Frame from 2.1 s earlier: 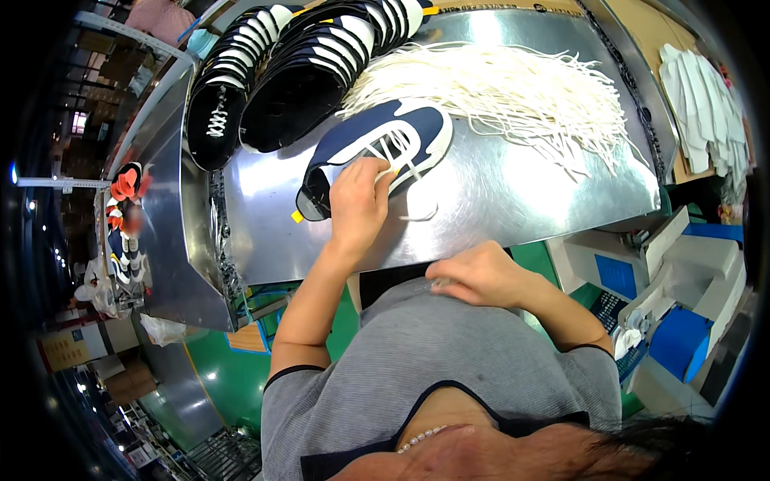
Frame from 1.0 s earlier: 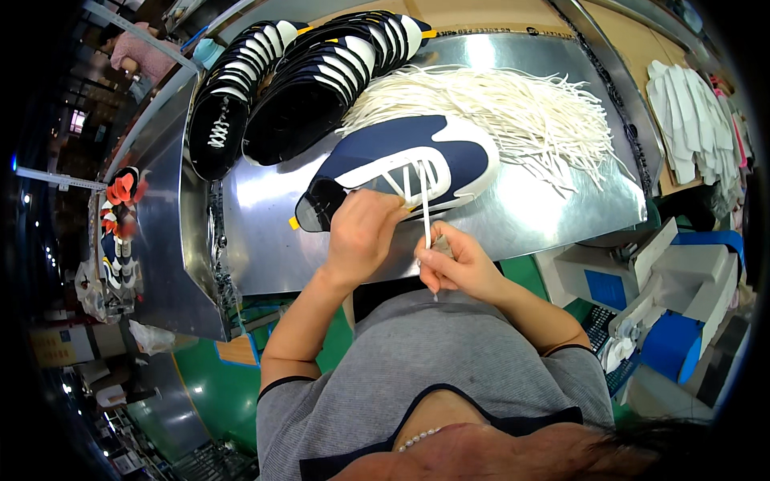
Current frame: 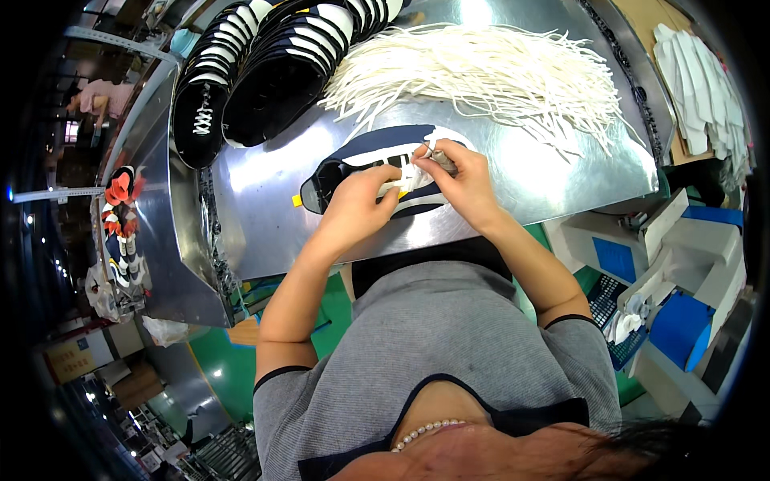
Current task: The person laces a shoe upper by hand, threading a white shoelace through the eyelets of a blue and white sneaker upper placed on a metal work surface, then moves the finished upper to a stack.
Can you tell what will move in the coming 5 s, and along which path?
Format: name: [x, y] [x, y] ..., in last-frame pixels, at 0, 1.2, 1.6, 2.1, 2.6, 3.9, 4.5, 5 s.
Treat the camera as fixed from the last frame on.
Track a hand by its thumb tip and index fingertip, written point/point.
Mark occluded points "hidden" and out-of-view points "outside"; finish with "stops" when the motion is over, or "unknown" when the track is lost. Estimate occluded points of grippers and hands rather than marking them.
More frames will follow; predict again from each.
blue and white sneaker upper: [391, 168] [395, 165] [393, 170] [383, 163] [402, 180] [384, 183] [392, 183] [393, 182]
white shoelace: [410, 172] [419, 171] [421, 181] [406, 192] [427, 187] [409, 194] [416, 193] [407, 195]
small metal lacing awl: [442, 160] [447, 198] [434, 197] hidden hidden [421, 159] [438, 174] hidden
left hand: [400, 191]/[397, 175] [414, 194]/[395, 187] [414, 204]/[403, 197] [403, 202]/[394, 202] [412, 216]/[407, 206] [404, 183]/[379, 156] [402, 185]/[383, 158] [390, 181]/[389, 155]
right hand: [418, 165]/[419, 156] [436, 200]/[445, 191] [422, 199]/[434, 189] [418, 191]/[409, 173] [457, 97]/[456, 79] [405, 168]/[404, 159] [427, 177]/[433, 171] [420, 180]/[418, 163]

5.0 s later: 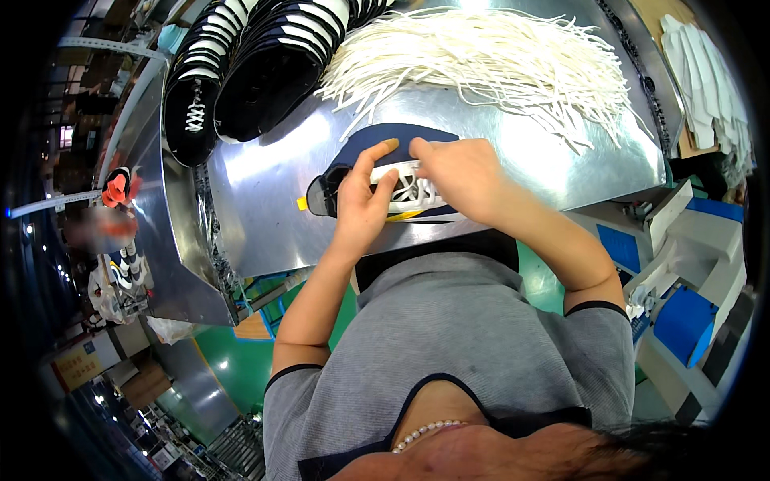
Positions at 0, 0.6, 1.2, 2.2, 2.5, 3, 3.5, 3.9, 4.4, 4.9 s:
blue and white sneaker upper: [397, 174] [404, 177] [408, 175] [412, 171] stops
white shoelace: [413, 189] [416, 191] [428, 188] [429, 177] [430, 181] [424, 179] [432, 181] [431, 188] [433, 194] [437, 186]
small metal lacing awl: hidden hidden hidden [448, 136] [446, 156] [435, 159] [454, 152] [458, 169] [454, 158] [451, 149]
left hand: [395, 173]/[392, 146] [399, 175]/[400, 150] [400, 176]/[401, 148] [404, 166]/[402, 142] [411, 169]/[400, 140] [407, 163]/[404, 145] [407, 168]/[406, 148] [408, 177]/[405, 155] [418, 180]/[419, 157] [416, 175]/[394, 130]
right hand: [426, 172]/[424, 154] [432, 175]/[430, 154] [449, 171]/[452, 159] [450, 148]/[449, 141] [434, 164]/[431, 148] [425, 164]/[422, 154] [455, 157]/[455, 151] [451, 173]/[457, 166] [443, 175]/[445, 166] [440, 157]/[441, 140]

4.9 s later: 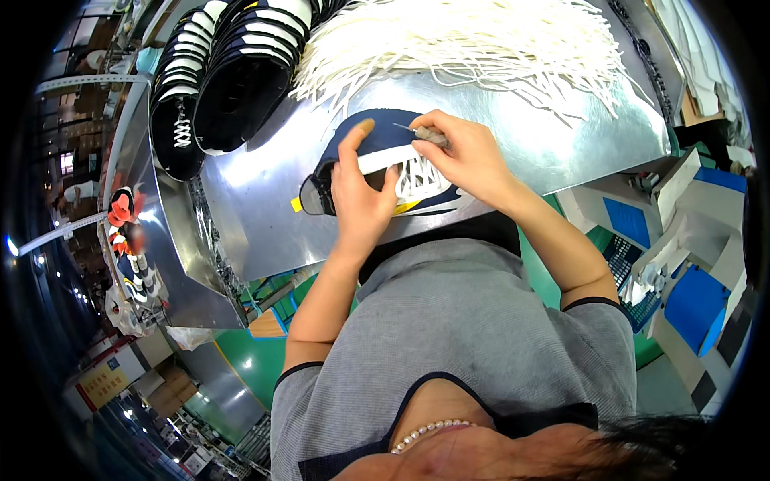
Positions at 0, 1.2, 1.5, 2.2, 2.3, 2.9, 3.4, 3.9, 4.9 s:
white shoelace: [417, 177] [397, 176] [411, 156] [410, 162] [407, 160] [407, 157] [407, 149] stops
small metal lacing awl: [428, 136] [417, 297] [448, 142] [425, 148] [421, 159] [427, 185] [425, 183] [435, 170] [441, 189]
left hand: [396, 167]/[366, 124] [384, 147]/[380, 125] [389, 147]/[383, 125] [397, 153]/[389, 129] [393, 150]/[384, 127] [382, 192]/[372, 171] [390, 195]/[387, 181] [390, 190]/[385, 173] [401, 188]/[388, 173]
right hand: [418, 146]/[417, 128] [413, 255]/[392, 260] [422, 153]/[423, 141] [418, 150]/[415, 139] [416, 164]/[410, 149] [405, 191]/[414, 185] [406, 185]/[413, 177] [408, 175]/[411, 176] [426, 192]/[436, 184]

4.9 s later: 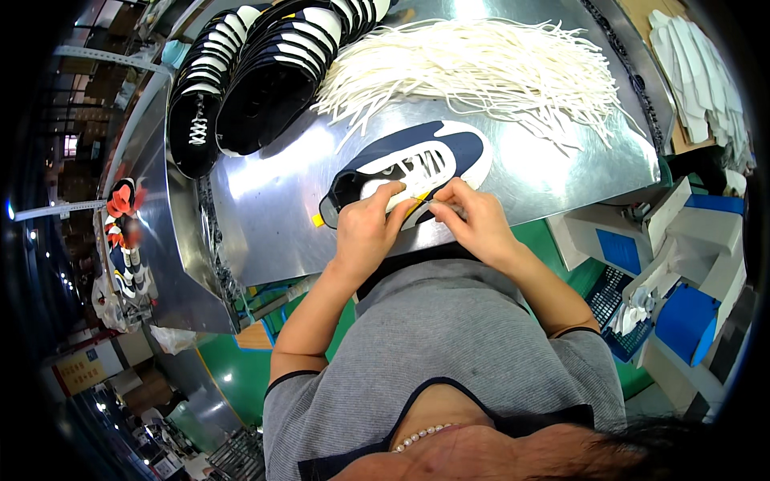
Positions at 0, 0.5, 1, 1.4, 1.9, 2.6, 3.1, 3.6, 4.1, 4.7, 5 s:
blue and white sneaker upper: [407, 171] [408, 167] [416, 193] [421, 199] [402, 204] [387, 200] [355, 212] [179, 172] [187, 143] stops
white shoelace: [423, 168] [423, 167] [440, 199] [440, 200] [430, 204] [415, 207] [396, 213] [185, 175] [193, 138] stops
blue and white sneaker upper: [266, 105] [266, 105] [266, 105] [266, 105] [266, 105] [266, 105] [266, 105] [266, 105] [272, 102] [212, 154] [315, 206]
white shoelace: hidden hidden hidden hidden hidden hidden hidden hidden [344, 141] [425, 141] [502, 148]
small metal lacing awl: [448, 207] [432, 201] [446, 146] [454, 156] [444, 174] [451, 166] [428, 164] [379, 112] [343, 111] [238, 323] [598, 111]
left hand: [410, 204]/[399, 189] [414, 214]/[411, 196] [417, 238]/[415, 224] [414, 222]/[425, 219] [395, 210]/[395, 188] [394, 168]/[406, 138] [349, 225]/[349, 204] [219, 139]/[211, 138] [237, 145]/[232, 134] [177, 191]/[172, 190] [402, 220]/[405, 199]
right hand: [434, 208]/[443, 202] [420, 202]/[427, 198] [439, 152]/[438, 142] [435, 164]/[436, 149] [425, 181]/[426, 172] [436, 172]/[440, 167] [409, 142]/[409, 151] [380, 126]/[367, 113] [337, 126]/[327, 121] [235, 357]/[226, 355] [552, 117]/[546, 99]

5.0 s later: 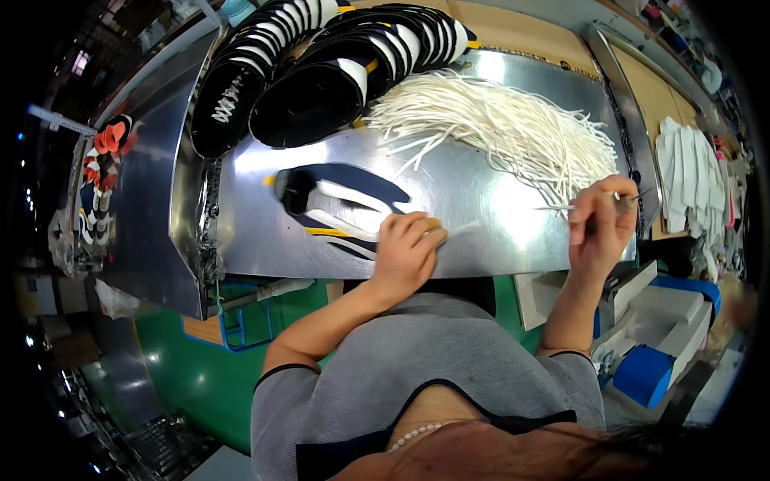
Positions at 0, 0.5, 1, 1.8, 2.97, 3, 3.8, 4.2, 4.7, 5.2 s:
blue and white sneaker upper: [349, 210] [368, 208] [372, 192] [377, 193] [378, 241] [378, 235] [378, 184] [381, 159] [330, 92] [387, 200]
white shoelace: [553, 208] [406, 211] [431, 190] [478, 203] [474, 204] [474, 204] [433, 245] [412, 214] [391, 180] [426, 218]
small metal lacing awl: [623, 200] [425, 203] [454, 199] [433, 205] [438, 210] [437, 209] [473, 162] [433, 214] [484, 295] [442, 214]
left hand: [428, 246]/[439, 228] [342, 209]/[322, 202] [392, 194]/[407, 199] [403, 199]/[411, 192] [429, 229]/[427, 210] [423, 227]/[421, 209] [396, 226]/[394, 211] [400, 203]/[395, 188] [338, 135]/[328, 115] [396, 234]/[392, 215]
right hand: [593, 196]/[594, 183] [409, 206]/[405, 206] [431, 194]/[424, 196] [414, 205]/[417, 205] [429, 216]/[432, 215] [432, 215]/[435, 213] [440, 168]/[448, 156] [408, 219]/[409, 212] [471, 301]/[474, 298] [419, 221]/[415, 214]

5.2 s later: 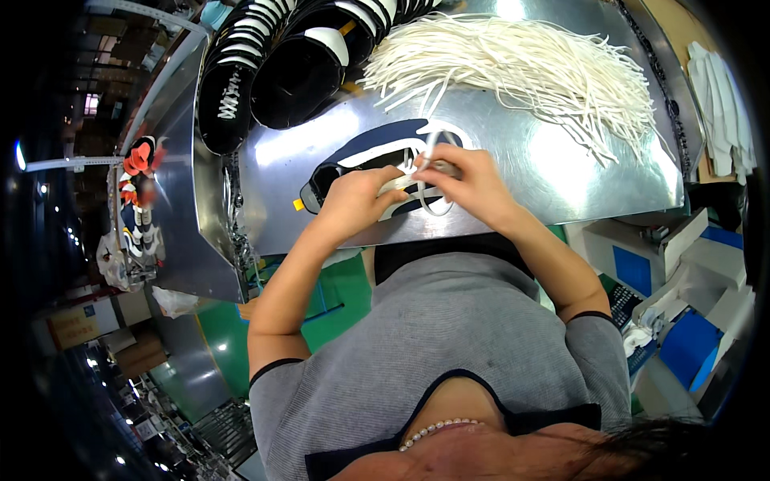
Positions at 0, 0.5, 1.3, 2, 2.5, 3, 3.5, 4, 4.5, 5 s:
blue and white sneaker upper: [385, 162] [382, 166] [389, 168] [393, 164] [369, 163] [382, 158] [392, 159] [388, 152] [408, 152] [402, 152]
white shoelace: [428, 174] [424, 158] [430, 167] [430, 160] [438, 198] [465, 220] [468, 217] [437, 202] [331, 161] [438, 190]
small metal lacing awl: [445, 167] [445, 165] [451, 189] [486, 167] [510, 151] [494, 135] [498, 145] [491, 141] [509, 138] [462, 159]
left hand: [405, 197]/[400, 177] [406, 197]/[401, 179] [411, 173]/[402, 175] [414, 193]/[427, 170] [391, 200]/[405, 178] [413, 180]/[421, 183] [405, 170]/[403, 170] [356, 163]/[355, 159] [249, 183]/[248, 179] [417, 150]/[414, 145]
right hand: [420, 180]/[417, 172] [423, 172]/[424, 165] [438, 191]/[445, 184] [440, 192]/[443, 171] [479, 155]/[484, 145] [450, 154]/[485, 136] [459, 153]/[490, 149] [454, 153]/[485, 148] [475, 140]/[498, 141] [438, 159]/[440, 157]

